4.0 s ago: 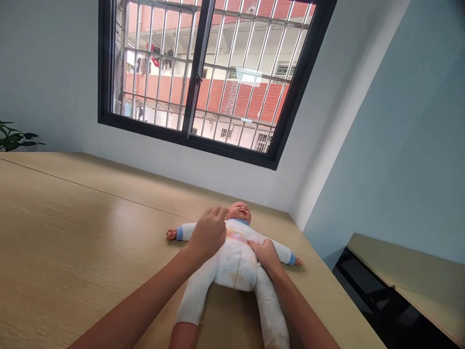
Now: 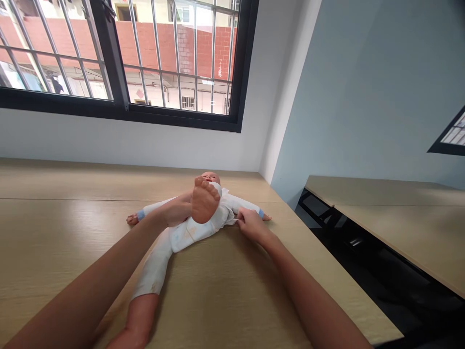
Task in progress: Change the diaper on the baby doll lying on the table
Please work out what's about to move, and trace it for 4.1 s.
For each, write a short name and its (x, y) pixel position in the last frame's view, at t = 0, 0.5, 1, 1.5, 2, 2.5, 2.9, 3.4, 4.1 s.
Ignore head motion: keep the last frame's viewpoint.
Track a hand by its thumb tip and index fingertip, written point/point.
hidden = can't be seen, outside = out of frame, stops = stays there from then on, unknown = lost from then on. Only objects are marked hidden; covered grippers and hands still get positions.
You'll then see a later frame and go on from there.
white printed diaper: (198, 228) (196, 237) (199, 235) (202, 237) (205, 239) (205, 241) (204, 238) (204, 237) (202, 243)
right hand: (240, 222)/(240, 222) (243, 219)/(243, 219) (238, 220)/(242, 221) (245, 224)/(246, 220) (235, 217)/(238, 216) (227, 218)/(227, 215) (233, 214)/(231, 212) (226, 223)/(214, 223) (166, 229)/(171, 234)

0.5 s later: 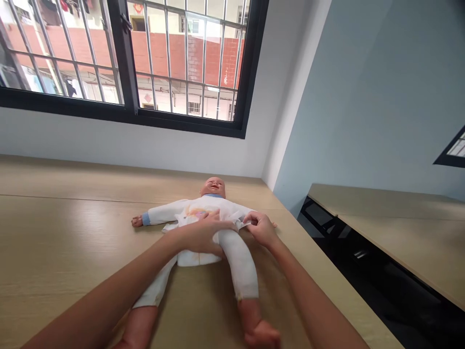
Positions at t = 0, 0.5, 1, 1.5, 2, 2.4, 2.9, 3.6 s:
white printed diaper: (198, 242) (201, 241) (204, 243) (207, 245) (206, 246) (206, 244) (206, 242) (203, 249)
right hand: (245, 226)/(245, 225) (240, 227)/(245, 227) (247, 230)/(248, 227) (237, 223)/(241, 222) (229, 224)/(229, 221) (235, 220)/(233, 218) (228, 229)/(216, 228) (169, 233)/(174, 238)

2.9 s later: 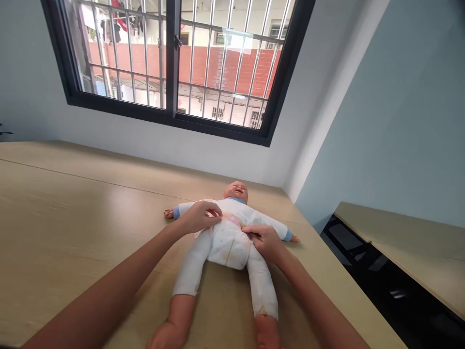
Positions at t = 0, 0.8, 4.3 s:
white printed diaper: (230, 243) (227, 249) (232, 252)
left hand: (220, 219)/(222, 218) (190, 228)/(195, 226) (213, 216)/(215, 222)
right hand: (252, 235)/(240, 232) (200, 228)/(203, 234) (206, 231)/(205, 235)

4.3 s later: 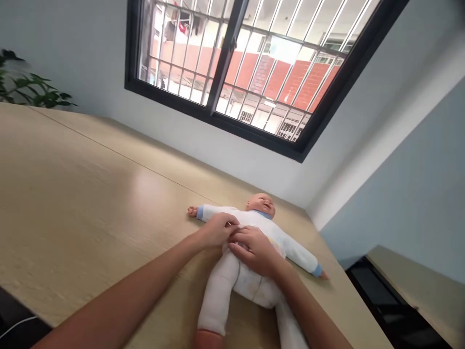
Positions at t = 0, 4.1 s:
white printed diaper: (256, 278) (262, 268)
left hand: (239, 228)/(240, 236) (236, 245)/(243, 235)

